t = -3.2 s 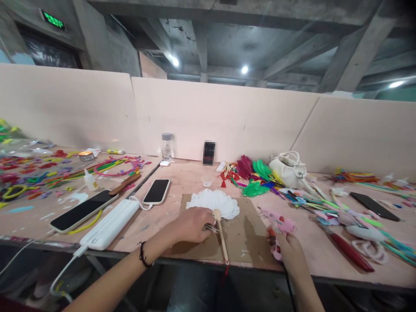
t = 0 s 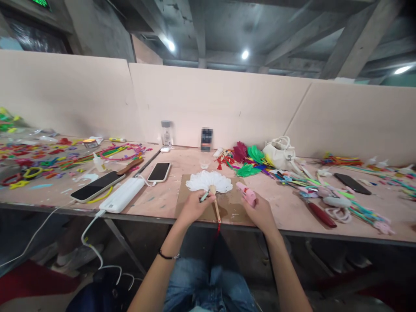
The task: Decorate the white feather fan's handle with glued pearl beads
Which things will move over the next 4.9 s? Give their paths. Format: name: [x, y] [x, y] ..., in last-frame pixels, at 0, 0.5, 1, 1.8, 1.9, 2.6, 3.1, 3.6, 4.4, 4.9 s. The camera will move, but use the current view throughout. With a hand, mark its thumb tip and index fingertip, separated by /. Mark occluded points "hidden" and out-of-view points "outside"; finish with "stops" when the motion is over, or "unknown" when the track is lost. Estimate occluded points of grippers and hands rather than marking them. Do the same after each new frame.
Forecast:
pink hot glue gun: [248, 194] [236, 194] [234, 195] [236, 194] [237, 194] [235, 196] [235, 196] [241, 199] [237, 197] [238, 195]
metal tweezers with teal grip: [204, 197] [209, 199] [208, 199] [208, 199] [208, 199] [215, 207] [216, 210] [202, 202] [211, 208] [216, 200]
left hand: [215, 196]/[213, 201] [221, 201]/[216, 207] [220, 200]/[215, 207] [203, 203]/[209, 200] [204, 203]/[209, 199] [222, 205]/[225, 207] [219, 207]/[223, 211] [209, 197]/[210, 200] [221, 205]/[224, 207] [219, 202]/[223, 206]
right hand: [241, 199]/[242, 201] [219, 204]/[224, 204] [217, 202]/[222, 204] [224, 202]/[227, 201] [225, 203]/[228, 201] [222, 203]/[226, 203] [222, 204]/[226, 203] [228, 208]/[231, 206] [221, 203]/[227, 205] [224, 200]/[230, 201]

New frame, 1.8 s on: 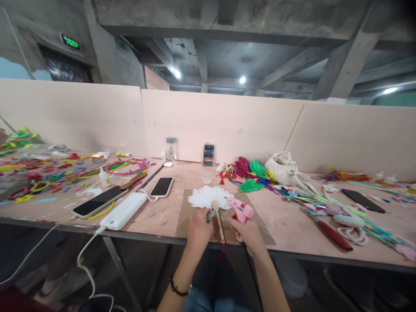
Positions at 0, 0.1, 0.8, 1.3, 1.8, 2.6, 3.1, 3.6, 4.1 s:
metal tweezers with teal grip: [212, 215] [212, 216] [219, 225] [221, 228] [206, 218] [215, 225] [220, 216] hidden hidden
left hand: [207, 220]/[213, 216] [207, 219]/[213, 216] [227, 222]/[230, 225] [224, 224]/[227, 229] [213, 213]/[214, 216] [226, 222]/[228, 224] [224, 218]/[228, 223] stops

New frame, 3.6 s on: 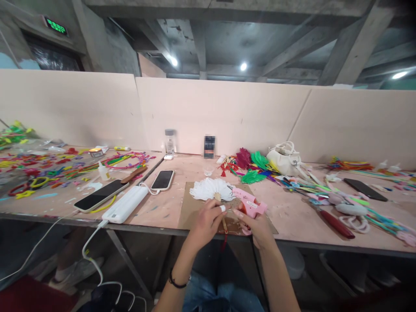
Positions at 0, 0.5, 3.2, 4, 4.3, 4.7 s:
left hand: [225, 212]/[231, 215] [224, 212]/[231, 214] [187, 161]/[183, 155] [223, 213]/[228, 215] [223, 215]/[229, 215] [220, 210]/[224, 214]
right hand: [235, 209]/[240, 209] [233, 210]/[239, 210] [232, 208]/[238, 208] [233, 211]/[238, 212] [232, 212]/[237, 213] [243, 206]/[237, 214]

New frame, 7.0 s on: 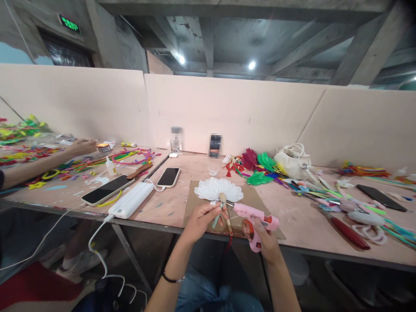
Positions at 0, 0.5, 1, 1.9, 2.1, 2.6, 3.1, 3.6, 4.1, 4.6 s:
white feather fan with wooden handle: [220, 192] [220, 192] [220, 192] [220, 192] [220, 192] [220, 192] [220, 192] [223, 191] [231, 181] [246, 176]
pink hot glue gun: [255, 218] [256, 218] [259, 214] [264, 208] [265, 207] [279, 203] [284, 212] [287, 221] stops
left hand: [224, 207]/[227, 214] [223, 207]/[227, 214] [216, 202]/[223, 208] [216, 191]/[212, 196] [215, 191]/[212, 195] [216, 188]/[213, 192] [218, 182]/[219, 185] [214, 177]/[215, 182] [213, 175]/[214, 181] [221, 193]/[229, 186]
right hand: [253, 217]/[249, 237] [253, 218]/[249, 237] [255, 212]/[246, 224] [256, 205]/[250, 213] [257, 204]/[250, 213] [281, 200]/[266, 205] unknown

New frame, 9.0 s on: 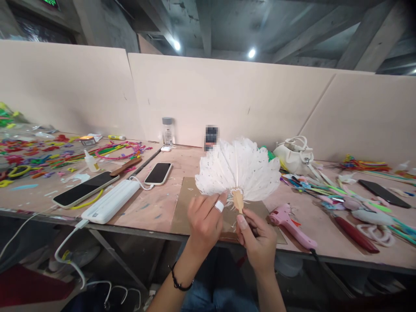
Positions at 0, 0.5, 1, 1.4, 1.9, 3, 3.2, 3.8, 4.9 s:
white feather fan with wooden handle: [237, 174] [238, 174] [239, 175] [239, 174] [237, 175] [226, 180] [226, 180] [228, 180] [224, 193]
left hand: [219, 203]/[229, 193] [219, 203]/[229, 193] [218, 203]/[228, 194] [218, 203]/[228, 194] [217, 203]/[228, 193] [212, 200]/[219, 199] [212, 200]/[220, 197] [211, 200]/[219, 198] [204, 214]/[212, 215]
right hand: [239, 217]/[237, 214] [239, 218]/[236, 214] [239, 218]/[237, 214] [239, 217]/[236, 214] [240, 216]/[237, 213] [230, 215]/[227, 211] [230, 215]/[226, 211] [230, 215]/[225, 210] [229, 206]/[225, 206]

